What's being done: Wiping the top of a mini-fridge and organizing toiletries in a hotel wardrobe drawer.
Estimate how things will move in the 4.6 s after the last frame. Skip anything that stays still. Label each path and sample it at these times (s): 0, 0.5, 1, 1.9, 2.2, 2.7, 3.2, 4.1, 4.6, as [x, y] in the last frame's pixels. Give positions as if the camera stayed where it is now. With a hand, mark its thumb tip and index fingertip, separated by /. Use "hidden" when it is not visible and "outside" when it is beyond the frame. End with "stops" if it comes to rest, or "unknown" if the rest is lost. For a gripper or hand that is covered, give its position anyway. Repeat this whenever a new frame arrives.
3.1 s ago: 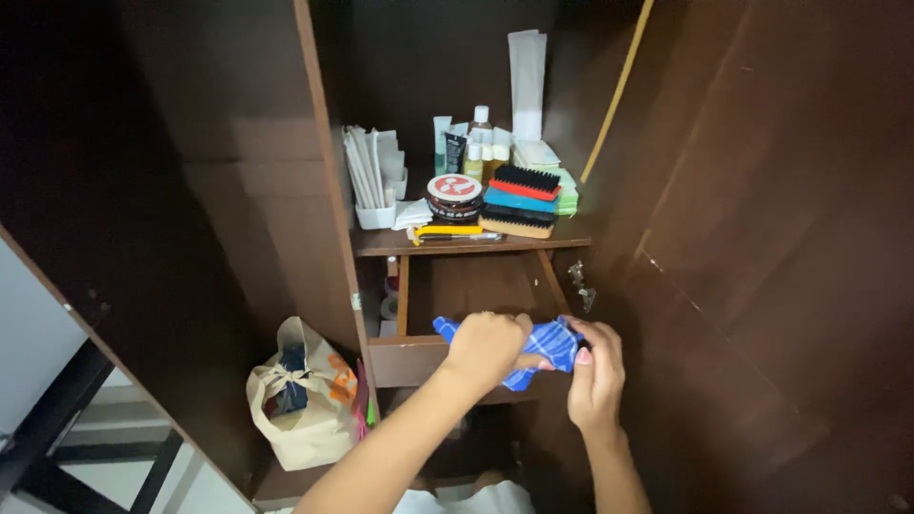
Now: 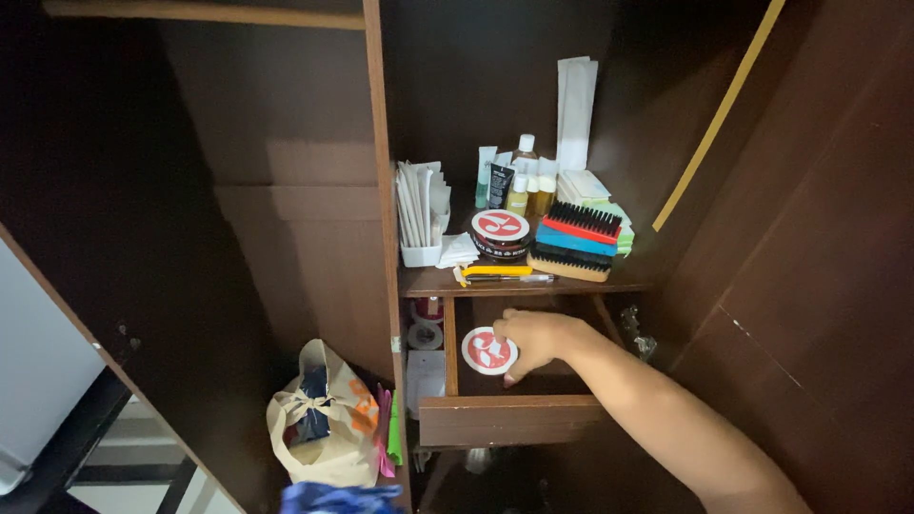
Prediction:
blue plaid cloth: [340, 500] [484, 433] [487, 434] [482, 431] stops
red and white round coaster: [488, 350] [481, 330] [478, 325] [478, 325] [478, 325] hidden hidden hidden hidden
red and white round coaster: [500, 224] [500, 224] [500, 224] [484, 224] [482, 220] [470, 322] [468, 325] [465, 318] [478, 313]
left hand: outside/[362, 505] [485, 446]/[476, 387] [484, 437]/[474, 392] stops
right hand: [510, 382]/[502, 338] [507, 346]/[494, 321] [486, 256]/[492, 256] [482, 239]/[484, 207] [478, 235]/[483, 201] [479, 348]/[473, 338] [470, 349]/[462, 310] [468, 346]/[468, 318] [493, 244]/[494, 222]

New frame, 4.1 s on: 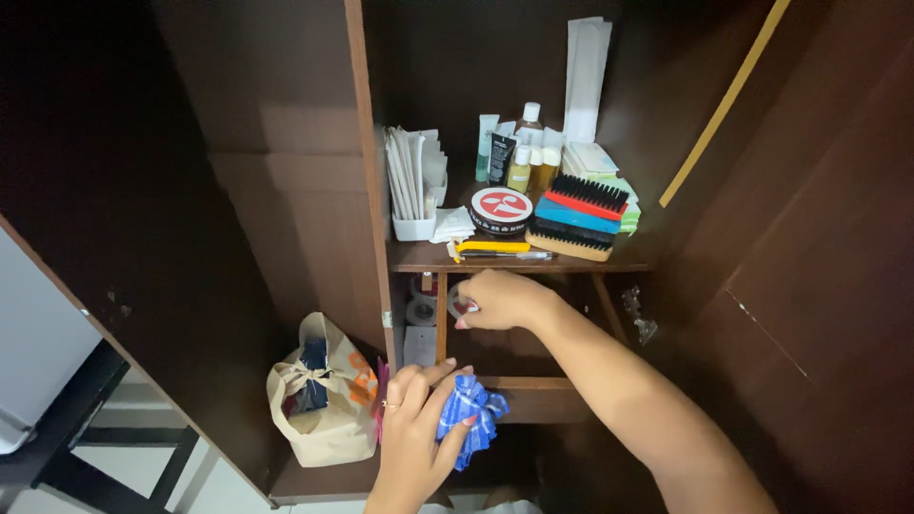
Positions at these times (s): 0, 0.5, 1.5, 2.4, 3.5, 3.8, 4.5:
red and white round coaster: [501, 204] [496, 202] [482, 315] [471, 299] [475, 288] stops
small black shoe polish tin: hidden hidden [504, 205] [504, 205] [494, 201] [496, 197] [482, 322]
right hand: [467, 329]/[468, 299] [496, 221]/[498, 197] [480, 298]/[481, 294] [498, 336]/[476, 328] [486, 220]/[492, 195] [488, 215]/[487, 186] [487, 352]/[465, 322]

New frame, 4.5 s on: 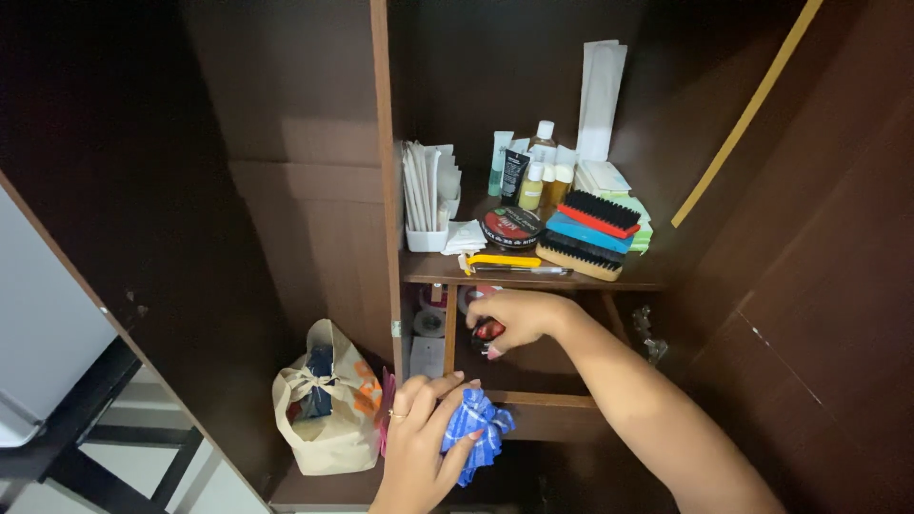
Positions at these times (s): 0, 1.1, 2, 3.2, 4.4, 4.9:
small black shoe polish tin: [488, 331] [476, 314] stops
large black shoe polish tin: [511, 227] [511, 227] [496, 225] [503, 323] [491, 288] [480, 288]
right hand: [493, 361]/[471, 330] [495, 329]/[515, 322] [501, 250]/[499, 207] [503, 351]/[529, 327] [506, 276]/[509, 267] [499, 284]/[503, 281]

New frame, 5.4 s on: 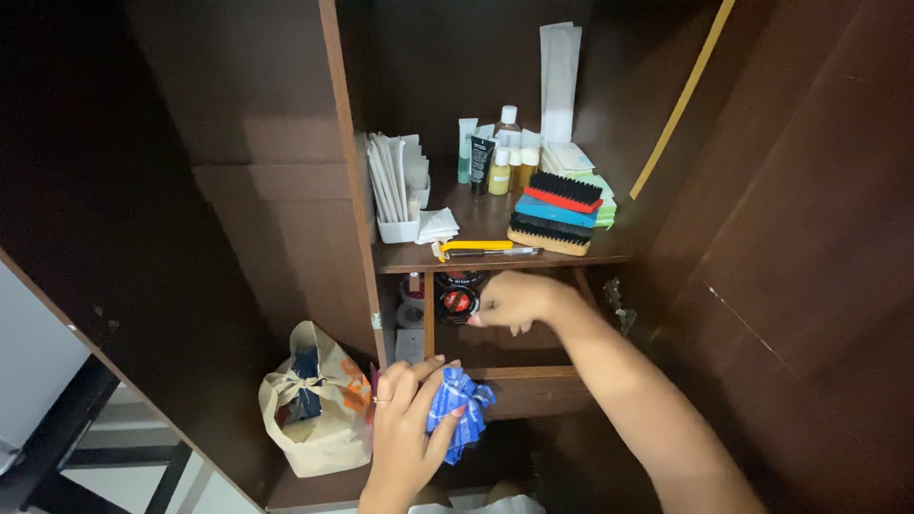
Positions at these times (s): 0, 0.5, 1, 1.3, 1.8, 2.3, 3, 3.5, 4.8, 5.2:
red shoe brush: [563, 193] [564, 191] [565, 181] [525, 209] [513, 301] [503, 296] [501, 284] [497, 286] [489, 279] [489, 279]
right hand: [472, 316]/[501, 322] [574, 190]/[602, 170] [563, 194]/[589, 172] [549, 206]/[567, 181] [512, 318]/[534, 285] [506, 326]/[524, 285] [511, 311]/[512, 277] [511, 325]/[516, 306] [548, 232]/[564, 192] [548, 227]/[552, 193]

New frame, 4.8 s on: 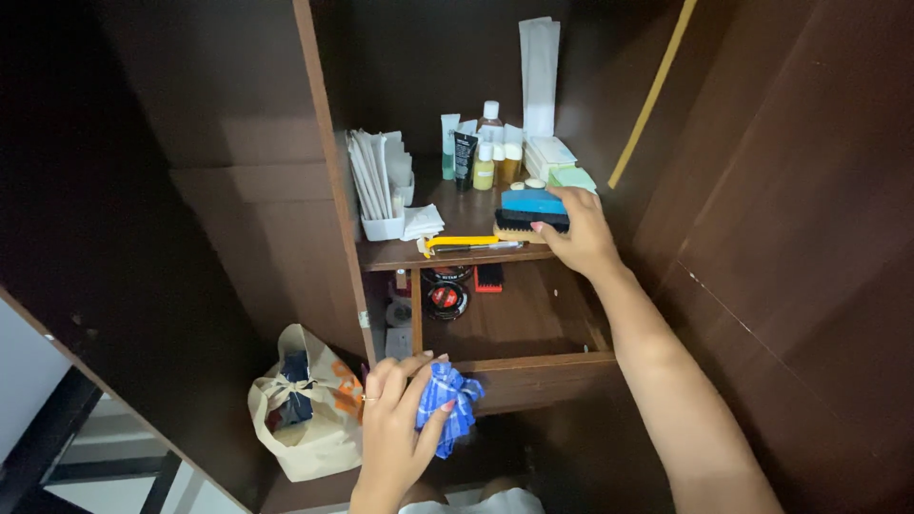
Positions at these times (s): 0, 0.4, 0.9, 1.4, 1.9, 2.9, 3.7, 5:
blue shoe brush: [533, 203] [525, 205] [539, 187] [496, 290] [503, 294] [502, 276] stops
wooden shoe brush: [526, 227] [526, 227] [526, 227] [526, 227] [526, 227] [526, 227] [518, 225] [496, 279]
right hand: [536, 227]/[550, 187] [535, 222]/[539, 188] [541, 215]/[545, 180] [513, 303]/[492, 285] [524, 314]/[521, 314] [516, 323]/[511, 294] [531, 243]/[544, 206] [511, 294]/[523, 269]

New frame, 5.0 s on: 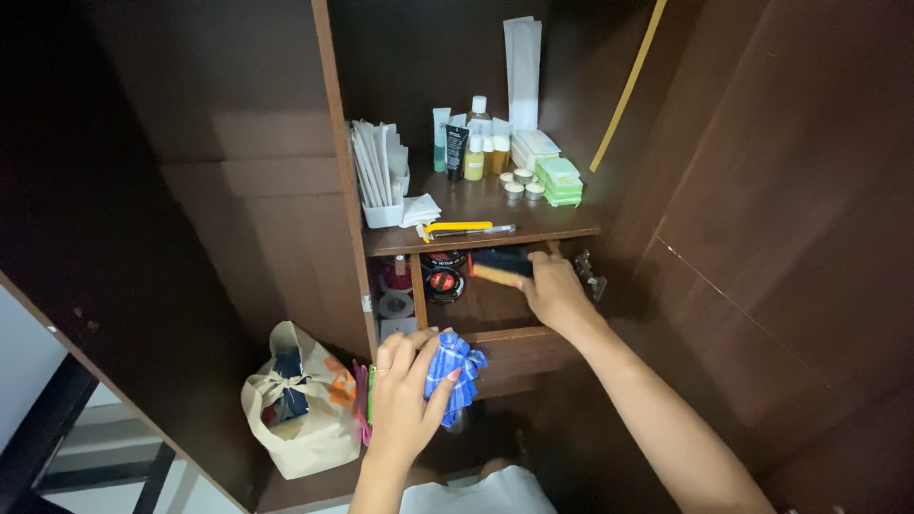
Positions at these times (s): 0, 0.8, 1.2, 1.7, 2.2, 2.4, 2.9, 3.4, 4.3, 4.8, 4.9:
wooden shoe brush: [501, 268] [494, 266] stops
right hand: [514, 283]/[525, 260] [489, 280]/[514, 266] [484, 290]/[510, 276] [489, 276]/[512, 278] [497, 301]/[498, 277] [499, 301]/[501, 269] [487, 300]/[479, 267] [486, 305]/[478, 269] [487, 309]/[479, 270] [489, 307]/[474, 280] [495, 309]/[478, 285]

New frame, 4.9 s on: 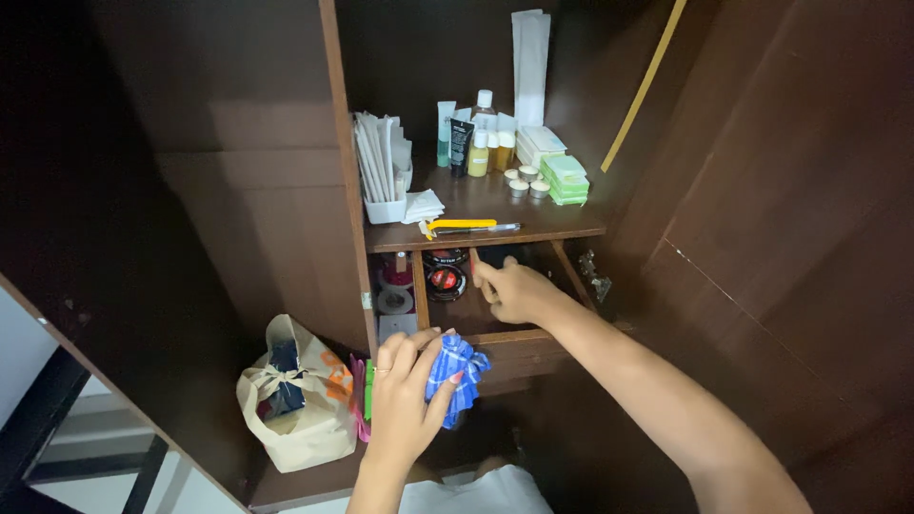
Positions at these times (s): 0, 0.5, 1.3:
wooden shoe brush: [491, 261] [534, 263] [525, 259]
right hand: [497, 306]/[480, 281] [530, 295]/[537, 274] [514, 290]/[536, 258]

